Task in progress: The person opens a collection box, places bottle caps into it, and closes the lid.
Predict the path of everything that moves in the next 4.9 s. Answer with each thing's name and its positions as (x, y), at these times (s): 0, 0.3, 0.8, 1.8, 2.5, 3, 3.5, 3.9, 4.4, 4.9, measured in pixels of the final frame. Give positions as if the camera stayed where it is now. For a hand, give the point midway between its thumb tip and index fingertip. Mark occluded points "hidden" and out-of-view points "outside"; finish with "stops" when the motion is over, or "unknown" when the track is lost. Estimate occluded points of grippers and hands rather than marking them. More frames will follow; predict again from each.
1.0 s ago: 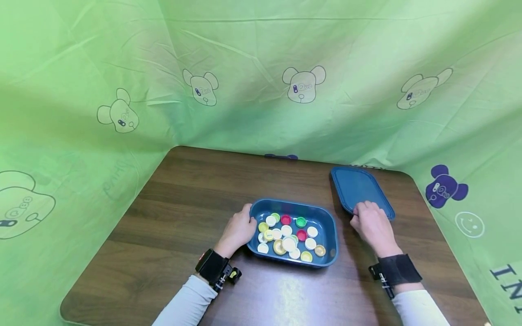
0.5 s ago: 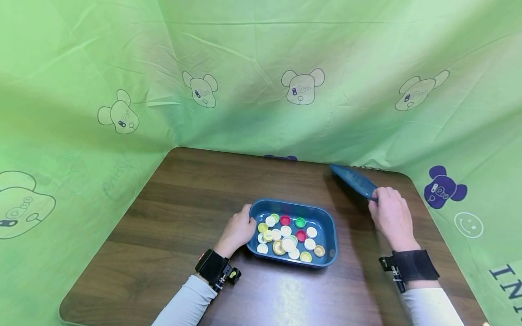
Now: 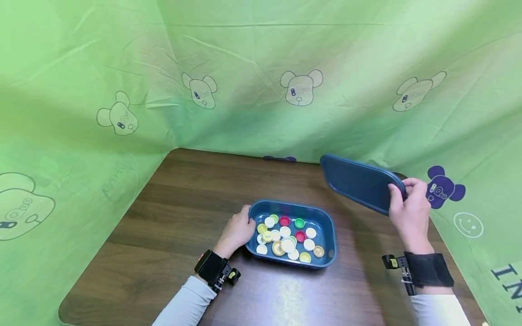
blue plastic lid: (364, 184) (361, 188) (330, 195) (303, 213) (294, 219) (294, 224) (292, 229) stops
left hand: (252, 216) (251, 216) (252, 214) (257, 185) (253, 192) (254, 198) (253, 204) stops
right hand: (407, 185) (415, 178) (387, 178) (350, 193) (341, 200) (339, 207) (336, 213) (334, 214) stops

